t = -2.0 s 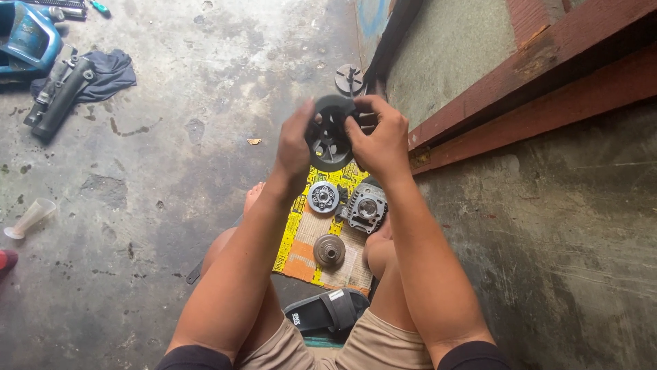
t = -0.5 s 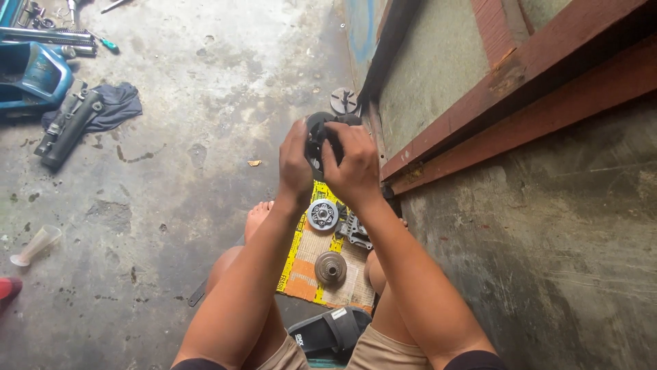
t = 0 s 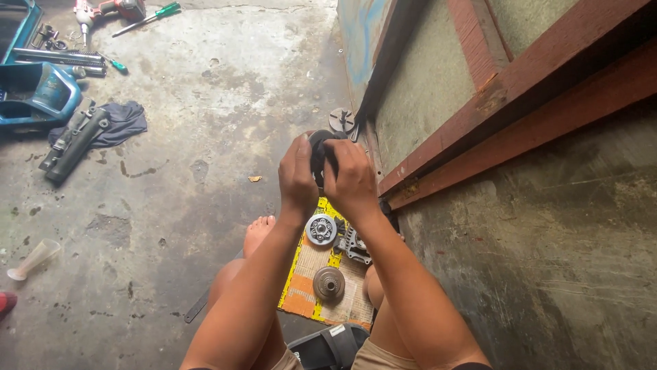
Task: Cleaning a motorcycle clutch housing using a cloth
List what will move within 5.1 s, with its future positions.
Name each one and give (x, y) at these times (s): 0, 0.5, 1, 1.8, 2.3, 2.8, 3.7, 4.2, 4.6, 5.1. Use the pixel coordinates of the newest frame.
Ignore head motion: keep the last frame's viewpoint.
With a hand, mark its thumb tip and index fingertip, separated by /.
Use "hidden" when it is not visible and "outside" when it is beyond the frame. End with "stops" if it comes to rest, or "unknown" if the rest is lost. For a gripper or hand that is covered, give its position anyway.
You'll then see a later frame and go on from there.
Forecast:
black round clutch housing: (320, 154) (308, 153) (312, 158) (302, 154) (304, 156) (301, 154) (309, 161) (294, 150) stops
small black cloth: (330, 152) (331, 153) (325, 161) (307, 166) (314, 164) (336, 148) (315, 169) (303, 171) (297, 177) (316, 161)
left hand: (300, 138)/(325, 138) (274, 135)/(299, 125) (295, 144)/(310, 129) (284, 142)/(302, 127) (282, 137)/(306, 125) (267, 136)/(294, 127) (285, 136)/(310, 124) (261, 132)/(287, 123) (265, 137)/(288, 124) (257, 131)/(292, 120)
right hand: (329, 154)/(323, 145) (334, 163)/(327, 152) (321, 168)/(323, 145) (306, 172)/(310, 152) (313, 168)/(314, 145) (343, 147)/(340, 141) (321, 174)/(318, 140) (315, 185)/(308, 153) (300, 191)/(297, 157) (318, 174)/(326, 142)

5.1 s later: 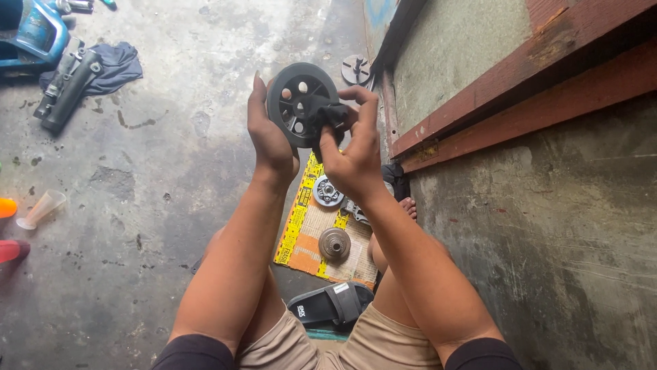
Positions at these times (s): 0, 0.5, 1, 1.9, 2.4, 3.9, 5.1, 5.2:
black round clutch housing: (302, 105) (313, 101) (317, 108) (313, 111) (319, 110) (304, 111) (290, 105) (294, 108)
small black cloth: (325, 117) (307, 123) (341, 95) (324, 96) (333, 102) (321, 104) (306, 121) (308, 123)
left hand: (257, 81)/(298, 67) (285, 90)/(315, 73) (282, 77)/(318, 66) (279, 82)/(305, 77) (296, 90)/(326, 79) (275, 85)/(309, 74) (253, 84)/(291, 73) (255, 85)/(293, 75)
right hand: (328, 133)/(338, 94) (318, 147)/(320, 103) (348, 109)/(365, 85) (331, 118)/(340, 74) (327, 117)/(339, 81) (321, 126)/(329, 85) (311, 139)/(312, 108) (311, 139)/(312, 109)

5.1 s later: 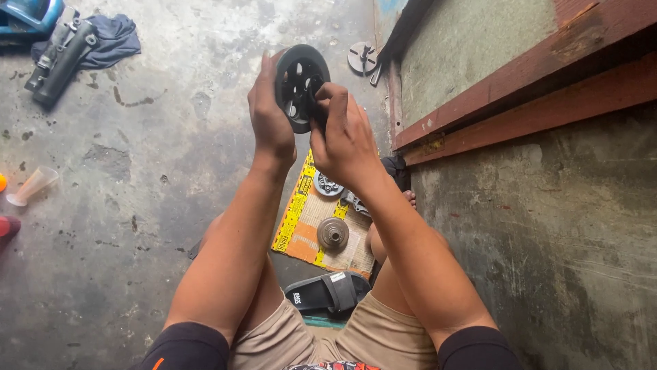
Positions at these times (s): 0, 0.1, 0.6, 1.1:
small black cloth: (315, 106) (318, 108) (308, 112) (329, 103)
right hand: (319, 125)/(323, 93) (320, 125)/(323, 93) (315, 131)/(321, 102) (331, 117)/(337, 84)

